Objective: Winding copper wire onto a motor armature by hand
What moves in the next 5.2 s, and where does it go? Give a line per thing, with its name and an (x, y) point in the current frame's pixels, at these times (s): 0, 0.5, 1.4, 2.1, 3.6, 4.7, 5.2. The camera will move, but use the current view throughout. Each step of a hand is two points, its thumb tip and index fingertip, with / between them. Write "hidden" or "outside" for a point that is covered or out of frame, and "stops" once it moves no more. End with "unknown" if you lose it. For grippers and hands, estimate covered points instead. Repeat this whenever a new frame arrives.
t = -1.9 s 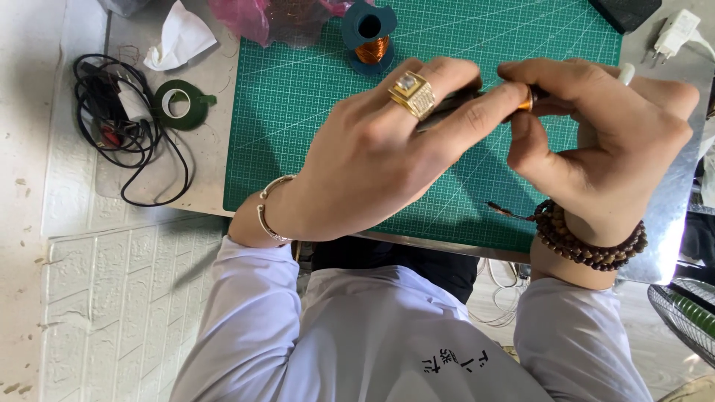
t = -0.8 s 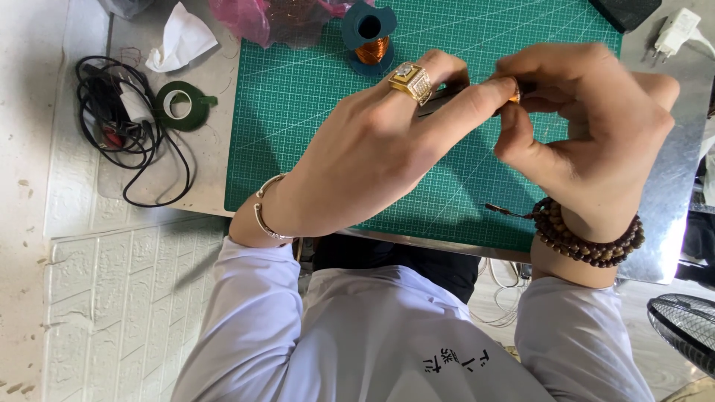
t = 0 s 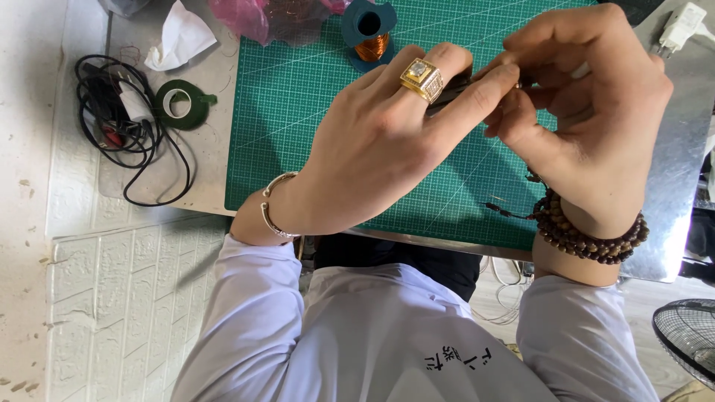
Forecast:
motor armature with copper commutator: (458, 86) (459, 85) (473, 107) (530, 121) (465, 123) (417, 67) (451, 96)
thin copper wire strand: hidden hidden (478, 187) (486, 198) (499, 190) (484, 74) (482, 86)
left hand: (450, 71)/(503, 63) (468, 66)/(503, 57) (460, 84)/(513, 61) (509, 103)/(539, 89) (488, 146)/(515, 79) (452, 89)/(460, 24) (460, 98)/(457, 60)
right hand: (509, 82)/(524, 51) (523, 87)/(523, 34) (516, 99)/(505, 62) (552, 123)/(541, 89) (532, 72)/(503, 67) (486, 79)/(490, 77) (483, 104)/(487, 94)

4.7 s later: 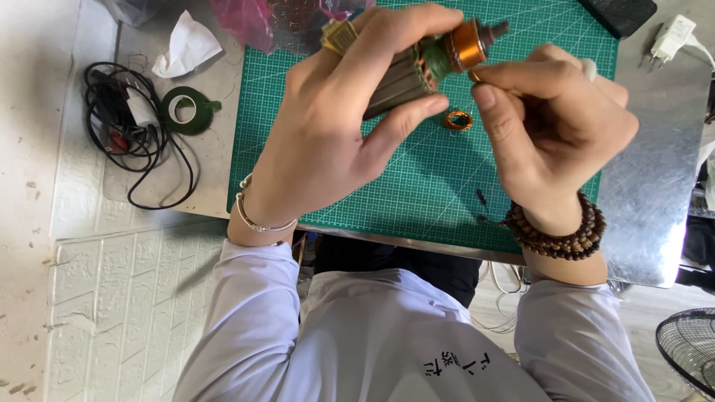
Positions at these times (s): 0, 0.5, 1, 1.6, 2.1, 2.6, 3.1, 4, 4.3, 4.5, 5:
motor armature with copper commutator: (413, 70) (446, 100) (452, 123) (468, 156) (443, 135) (450, 160) (462, 157) (443, 83) (459, 108) (463, 123) (477, 146)
thin copper wire strand: (477, 78) (476, 91) (475, 102) (504, 99) (497, 93) (491, 86) (489, 92) (485, 103) (487, 110) (488, 115) (491, 126)
left hand: (446, 91)/(453, 31) (455, 102)/(451, 65) (471, 118)/(434, 104) (482, 151)/(454, 125) (479, 161)/(476, 93) (476, 166)/(455, 128) (487, 143)/(476, 103) (471, 91)/(480, 43) (467, 114)/(460, 82) (468, 111)/(450, 102) (494, 143)/(464, 115)
right hand: (479, 83)/(483, 81) (477, 107)/(481, 98) (485, 99)/(484, 96) (494, 94)/(498, 93) (509, 109)/(500, 98) (503, 75)/(503, 77) (495, 99)/(493, 92) (489, 103)/(493, 104) (485, 113)/(487, 109) (488, 113)/(483, 109) (504, 117)/(501, 113)

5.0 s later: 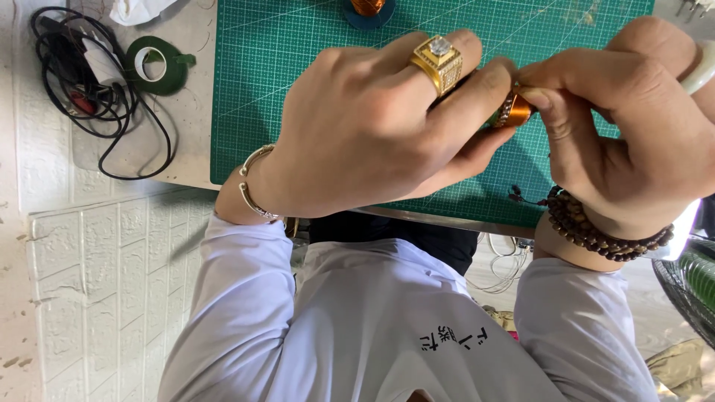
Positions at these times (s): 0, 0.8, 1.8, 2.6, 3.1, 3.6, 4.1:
motor armature with copper commutator: (500, 112) (513, 137) (489, 28) (512, 67) (514, 50) (523, 51) (511, 50)
thin copper wire strand: (518, 86) (552, 77) (561, 30) (517, 111) (542, 63) hidden hidden
left hand: (522, 108)/(487, 71) (512, 134)/(492, 96) outside outside/(573, 46) (519, 18)/(576, 25) (533, 35)/(582, 12) (552, 61)/(533, 61)
right hand: (538, 74)/(531, 69) (533, 70)/(528, 68) (584, 30)/(574, 20) (536, 150)/(533, 101) (570, 95)/(557, 68) (613, 81)/(624, 23) (556, 78)/outside

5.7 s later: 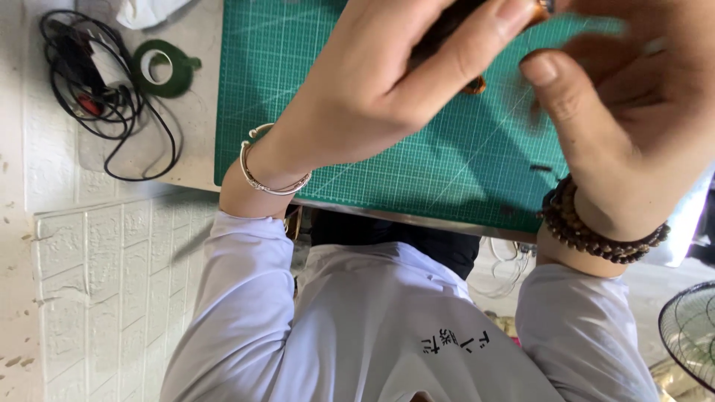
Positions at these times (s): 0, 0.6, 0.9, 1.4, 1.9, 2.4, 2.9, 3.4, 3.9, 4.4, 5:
motor armature with copper commutator: (458, 20) (505, 8) (476, 77) (483, 111) (483, 118) (478, 26) (512, 40) (511, 70) (510, 77) (537, 82) (536, 94)
thin copper wire strand: hidden hidden hidden (527, 67) (546, 50) (557, 48) (535, 77) (547, 96) (543, 109) (521, 111) (519, 129)
left hand: outside/(506, 28) (506, 18)/(503, 43) (488, 83)/(487, 86) (508, 123)/(487, 95) (523, 125)/(504, 89) (526, 59)/outside (529, 65)/(570, 5) (542, 120)/(587, 15) (547, 141)/(621, 10) (535, 78)/(610, 33) (533, 145)/(579, 85)
right hand: (539, 53)/(589, 5) (532, 33)/(516, 42) (541, 29)/(519, 46) (551, 51)/(536, 56) (545, 69)/(530, 52) (576, 44)/(570, 68) (556, 127)/(540, 76) (575, 123)/(578, 96) (565, 130)/(566, 100) (551, 110)/(544, 107) (524, 136)/(542, 122)

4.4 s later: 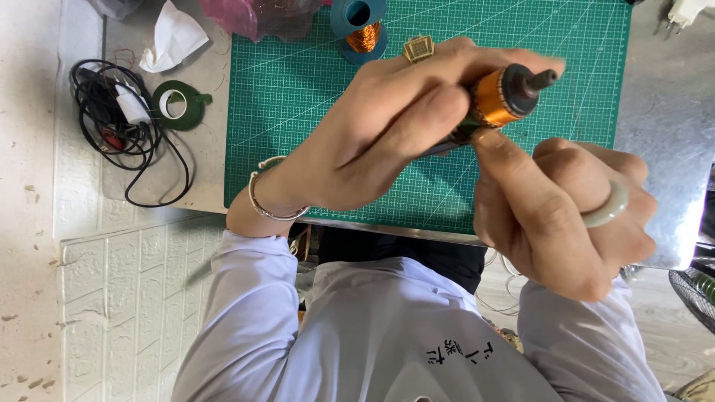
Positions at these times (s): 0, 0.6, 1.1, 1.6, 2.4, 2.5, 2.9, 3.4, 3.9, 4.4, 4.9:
motor armature with copper commutator: (475, 109) (457, 121) (452, 133) (452, 149) (496, 139) (499, 143) (495, 138) (502, 129) (512, 130) (509, 130) (510, 94)
thin copper wire strand: (478, 132) (482, 147) (484, 146) (484, 163) hidden hidden hidden (481, 169) (505, 165) (551, 173) hidden
left hand: (464, 107)/(533, 68) (455, 159)/(494, 112) (457, 170)/(483, 125) (471, 175)/(483, 141) (458, 138)/(467, 166) (463, 142)/(467, 165) (471, 141)/(472, 169) (469, 136)/(461, 150) (465, 158)/(470, 182) (491, 178)/(473, 172) (507, 122)/(469, 132)
right hand: (503, 130)/(495, 128) (488, 153)/(500, 140) (506, 177)/(515, 135) (499, 166)/(502, 157) (504, 205)/(485, 184) (506, 195)/(487, 178) (499, 178)/(490, 171) (497, 190)/(487, 167) (508, 184)/(521, 154) (495, 159)/(528, 149) (493, 110)/(471, 75)

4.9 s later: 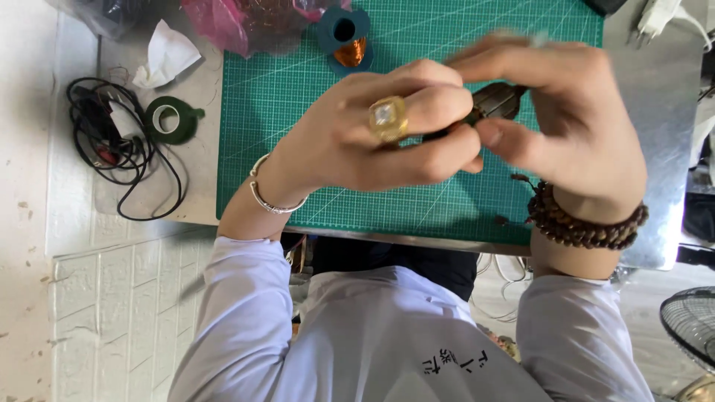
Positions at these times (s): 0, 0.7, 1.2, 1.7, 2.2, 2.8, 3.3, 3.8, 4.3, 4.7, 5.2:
motor armature with copper commutator: (483, 106) (418, 106) (409, 108) (406, 106) (407, 110) (403, 106) (398, 108) (391, 142) (403, 160) (422, 165) (427, 171)
thin copper wire strand: hidden hidden hidden hidden hidden hidden hidden (397, 124) (412, 145) (429, 148) (453, 152)
left hand: (482, 132)/(446, 142) (411, 131)/(392, 124) (404, 130)/(389, 118) (397, 113)/(397, 103) (395, 118)/(394, 110) (396, 110)/(390, 107) (388, 112)/(386, 100) (373, 134)/(377, 124) (386, 155)/(391, 141) (411, 163)/(413, 150) (413, 169)/(413, 158)
right hand: (468, 121)/(448, 89) (405, 123)/(394, 110) (398, 120)/(391, 115) (397, 118)/(391, 104) (398, 117)/(394, 107) (401, 120)/(394, 97) (412, 105)/(410, 100) (446, 100)/(450, 102) (468, 133)/(461, 85) (422, 183)/(439, 150) (427, 190)/(443, 164)

